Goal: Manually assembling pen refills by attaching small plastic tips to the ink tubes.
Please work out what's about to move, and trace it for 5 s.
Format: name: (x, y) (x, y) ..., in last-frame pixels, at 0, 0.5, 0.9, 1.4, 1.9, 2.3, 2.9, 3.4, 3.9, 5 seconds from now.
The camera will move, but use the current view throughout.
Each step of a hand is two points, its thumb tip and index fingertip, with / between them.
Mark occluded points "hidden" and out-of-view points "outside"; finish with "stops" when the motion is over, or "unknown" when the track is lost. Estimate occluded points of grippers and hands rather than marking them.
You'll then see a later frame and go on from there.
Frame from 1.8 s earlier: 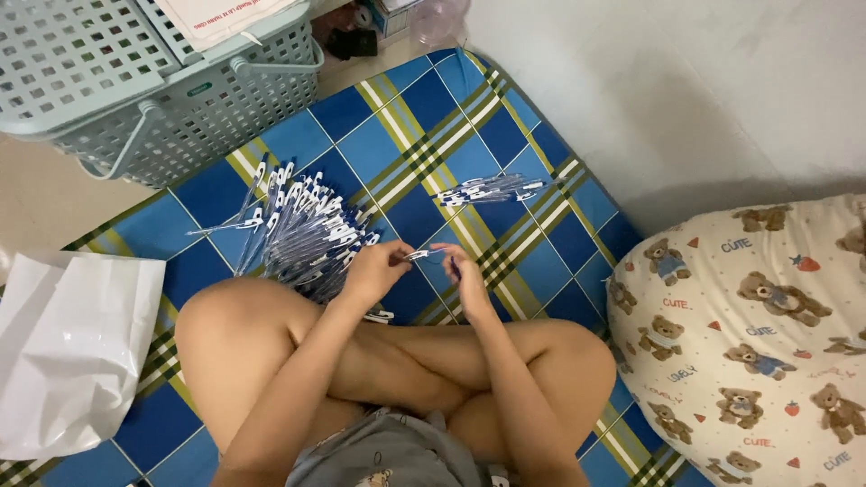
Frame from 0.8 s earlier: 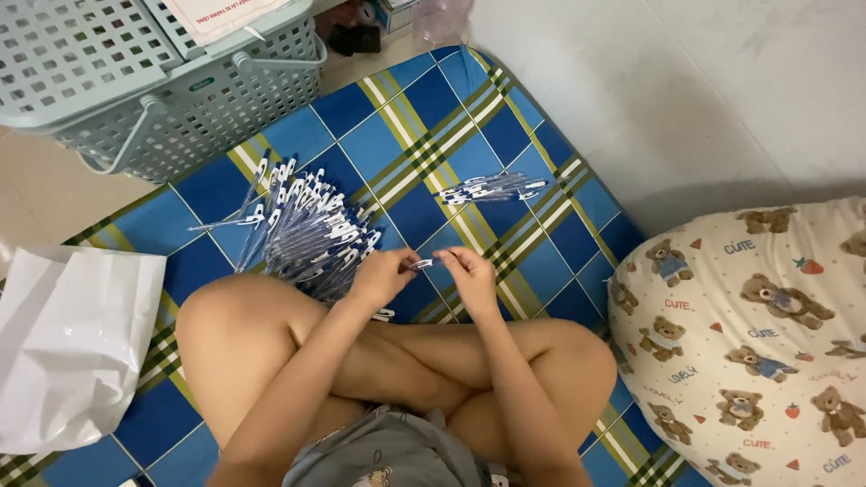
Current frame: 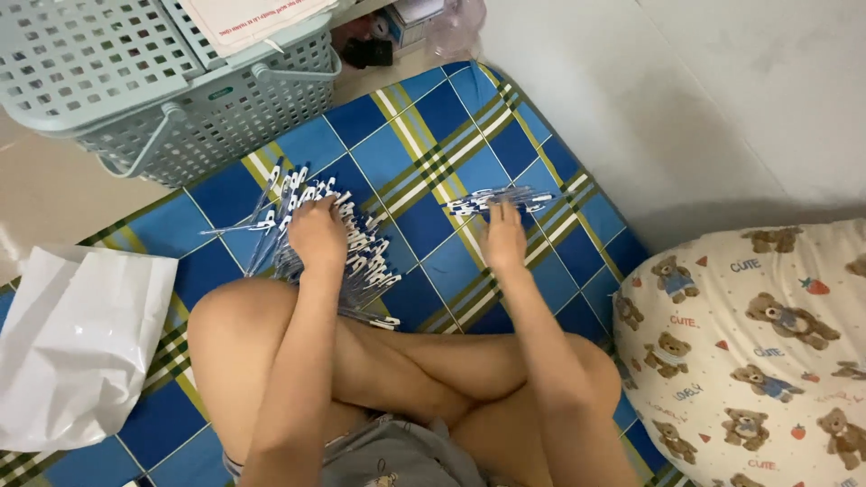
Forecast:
blue pen with white clip: hidden hidden (506, 230) (453, 259) (453, 261) (447, 260) (437, 266) (440, 261) (449, 257) (417, 232)
ink refill with blue tip: hidden hidden hidden hidden hidden (485, 253) (480, 253) (493, 275) (471, 272) (470, 264)
left hand: (331, 208)/(333, 200) (336, 214)/(322, 205) (383, 218)/(374, 191) (439, 276)/(442, 265) (437, 274)/(442, 263) (436, 265)/(437, 266) (427, 273)/(428, 269) (428, 262)/(431, 258) (440, 244)/(438, 245) (404, 235)/(418, 234)
right hand: (487, 232)/(487, 202) (496, 226)/(492, 209) (489, 233)/(484, 225) (465, 251)/(454, 248) (472, 249)/(466, 248) (510, 244)/(499, 242) (504, 244)/(504, 239) (506, 260)/(500, 256) (470, 249)/(454, 252) (471, 251)/(468, 253)

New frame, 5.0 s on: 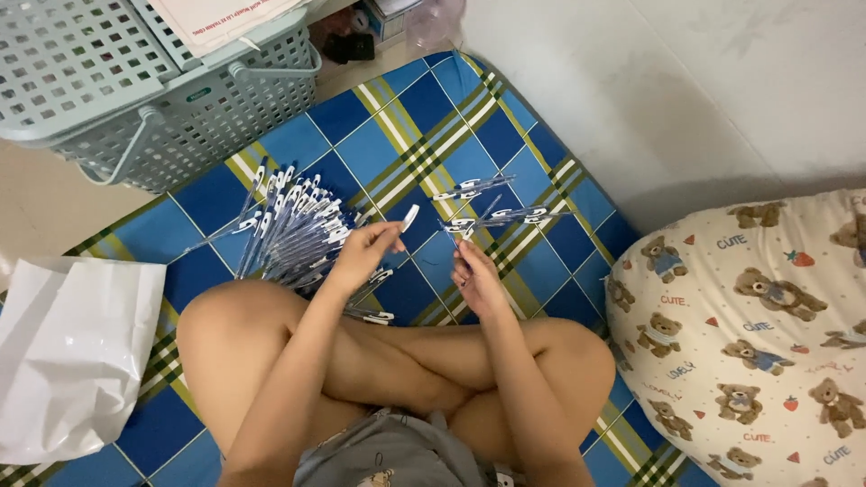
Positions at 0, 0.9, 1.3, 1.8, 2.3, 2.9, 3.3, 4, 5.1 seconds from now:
blue pen with white clip: (405, 225) (418, 257) (427, 255) (437, 269) (433, 263) (428, 275) (332, 246) hidden hidden
blue pen with white clip: hidden hidden hidden hidden hidden hidden (473, 230) (443, 268) (435, 256)
left hand: (391, 228)/(406, 226) (402, 253)/(412, 256) (410, 256)/(422, 256) (421, 269)/(431, 269) (418, 265)/(427, 266) (415, 279)/(420, 277) (332, 269)/(330, 255) (431, 280)/(429, 274) (421, 251)/(425, 248)
right hand: (460, 241)/(457, 243) (454, 254)/(454, 254) (481, 257)/(464, 235) (463, 242)/(460, 227) (455, 246)/(451, 232) (431, 254)/(445, 291) (470, 240)/(462, 233) (460, 250)/(459, 255) (456, 246)/(435, 254)

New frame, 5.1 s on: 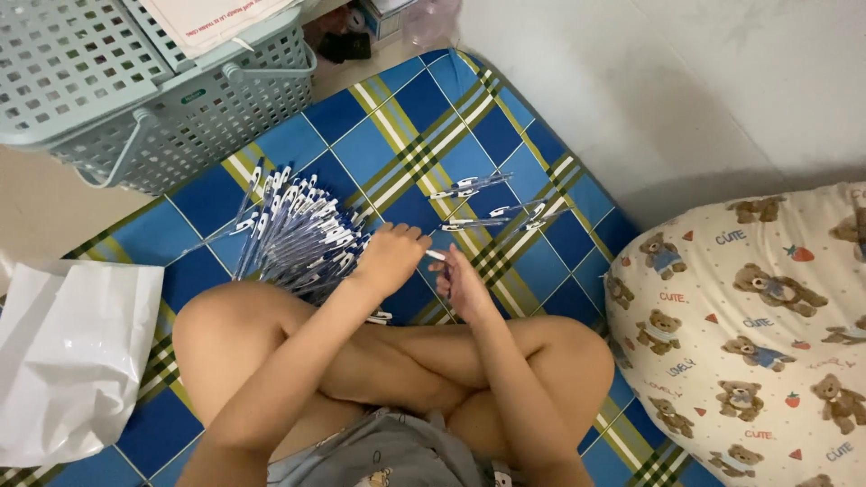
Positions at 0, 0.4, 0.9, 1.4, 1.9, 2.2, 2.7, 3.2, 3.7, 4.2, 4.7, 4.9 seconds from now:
blue pen with white clip: (432, 253) (424, 236) (399, 232) (401, 235) (412, 254) (415, 260) (419, 263) (425, 264) (419, 278) (334, 238) hidden hidden
blue pen with white clip: hidden hidden hidden hidden hidden hidden hidden hidden hidden (462, 224) (423, 253) (422, 264)
ink refill with blue tip: (448, 268) (455, 258) (457, 255) (453, 258) (454, 249) (451, 253) (454, 255) (442, 256) hidden hidden hidden hidden
left hand: (417, 248)/(422, 246) (409, 231)/(412, 230) (392, 235)/(403, 243) (395, 237)/(404, 248) (404, 258)/(405, 260) (408, 263)/(407, 263) (413, 266)/(415, 267) (416, 269)/(417, 271) (411, 282)/(408, 281) (332, 264)/(338, 268) (418, 275)/(418, 257) (418, 278)/(418, 268)
right hand: (452, 243)/(432, 252) (460, 243)/(447, 248) (466, 242)/(459, 254) (456, 244)/(452, 256) (478, 235)/(464, 252) (451, 242)/(448, 260) (469, 241)/(462, 226) (452, 250)/(441, 233) (428, 257)/(435, 301) (455, 231)/(456, 228) (424, 254)/(434, 237) (438, 248)/(435, 250)

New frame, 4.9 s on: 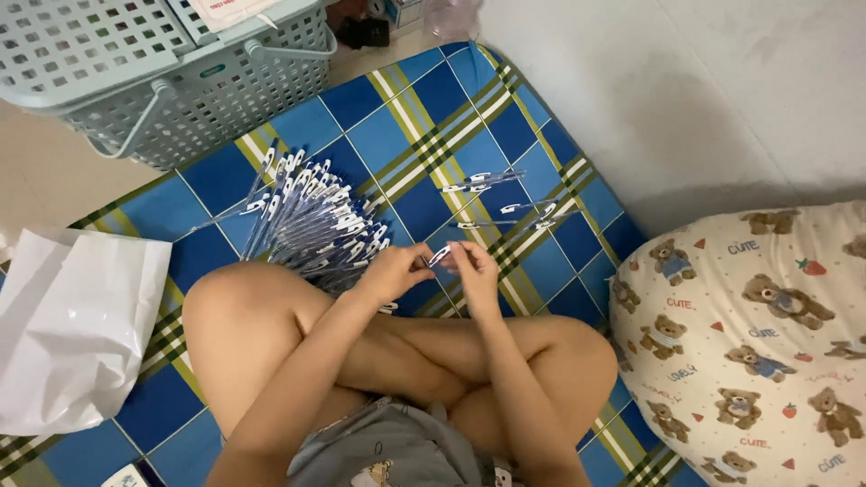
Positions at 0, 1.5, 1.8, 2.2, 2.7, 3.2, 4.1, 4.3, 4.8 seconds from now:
blue pen with white clip: (436, 258) (433, 235) (418, 238) (411, 229) (419, 243) (422, 250) (434, 256) stops
left hand: (431, 272)/(431, 263) (417, 232)/(422, 231) (411, 243)/(415, 235) (405, 231)/(420, 237) (414, 249)/(416, 242) (416, 257)/(420, 249) (426, 260)/(431, 257) stops
right hand: (454, 243)/(450, 245) (463, 242)/(463, 247) (464, 242)/(466, 244) (464, 239)/(464, 237) (472, 242)/(473, 242) (474, 238)/(477, 235) (440, 239)/(428, 233) (443, 235)/(437, 224) (430, 240)/(426, 236)

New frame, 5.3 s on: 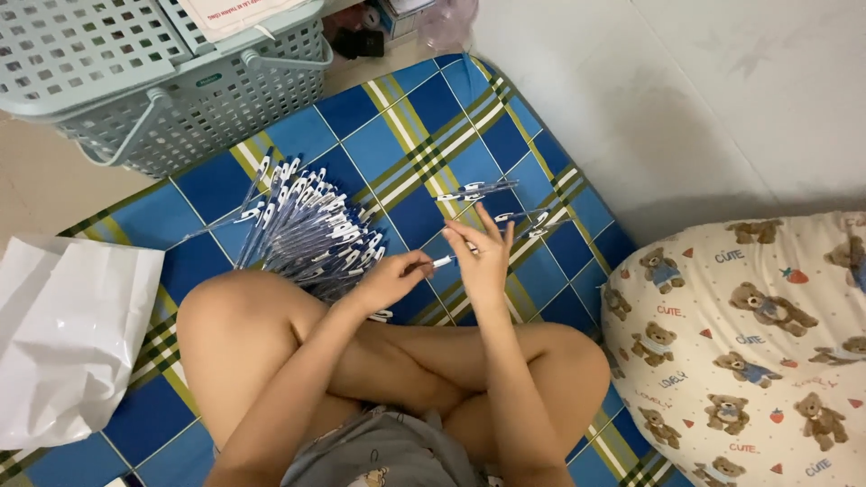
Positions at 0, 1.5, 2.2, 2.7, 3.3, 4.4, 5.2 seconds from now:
blue pen with white clip: (440, 262) (421, 256) (426, 263) (426, 273) (350, 232) hidden hidden
blue pen with white clip: hidden (477, 230) (477, 230) (477, 230) (467, 244) (435, 260) (420, 235)
left hand: (429, 264)/(435, 270) (426, 259)/(436, 243) (424, 271)/(431, 260) (423, 276)/(428, 274) (362, 250)/(364, 242) (426, 262)/(429, 256) (414, 236)/(416, 229)
right hand: (444, 229)/(444, 225) (469, 240)/(454, 220) (440, 257)/(429, 244) (438, 265)/(437, 274) (452, 249)/(457, 243) (468, 251)/(461, 253) (488, 245)/(478, 251)

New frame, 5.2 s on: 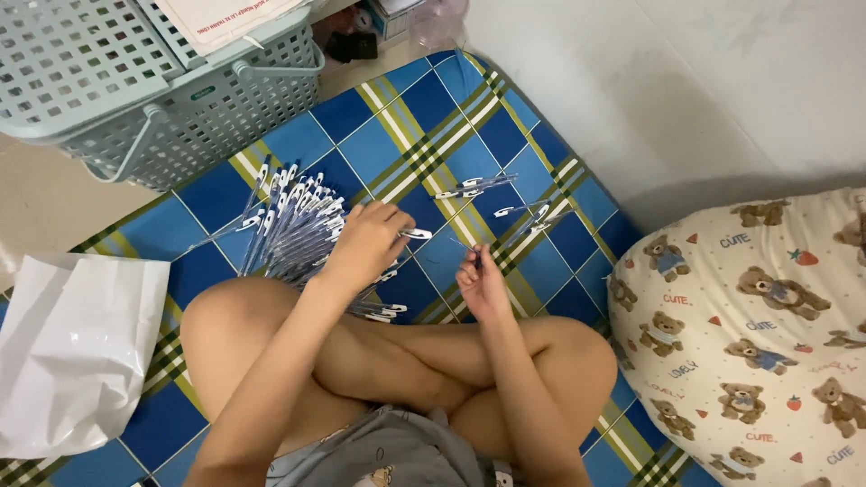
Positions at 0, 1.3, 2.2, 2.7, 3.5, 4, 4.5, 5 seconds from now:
blue pen with white clip: (413, 234) (418, 254) (419, 258) (415, 278) hidden hidden hidden hidden
blue pen with white clip: (529, 225) (529, 225) (529, 225) (529, 225) (415, 261) (428, 263) (428, 264) (439, 238)
ink refill with blue tip: (475, 257) (458, 251) (439, 249) hidden hidden hidden hidden hidden
ink refill with blue tip: hidden hidden hidden hidden hidden hidden (477, 252) (452, 263)
left hand: (408, 235)/(410, 228) (412, 258)/(415, 252) (415, 260)/(423, 252) (406, 281)/(410, 278) (423, 258)/(416, 259) (421, 266)/(420, 266) (420, 269)/(421, 268) (429, 229)/(428, 233)
right hand: (485, 241)/(476, 247) (492, 237)/(475, 249) (449, 243)/(443, 234) (450, 240)/(461, 257) (401, 299)/(414, 290) (446, 249)/(443, 253) (497, 238)/(490, 237) (455, 246)/(443, 252)

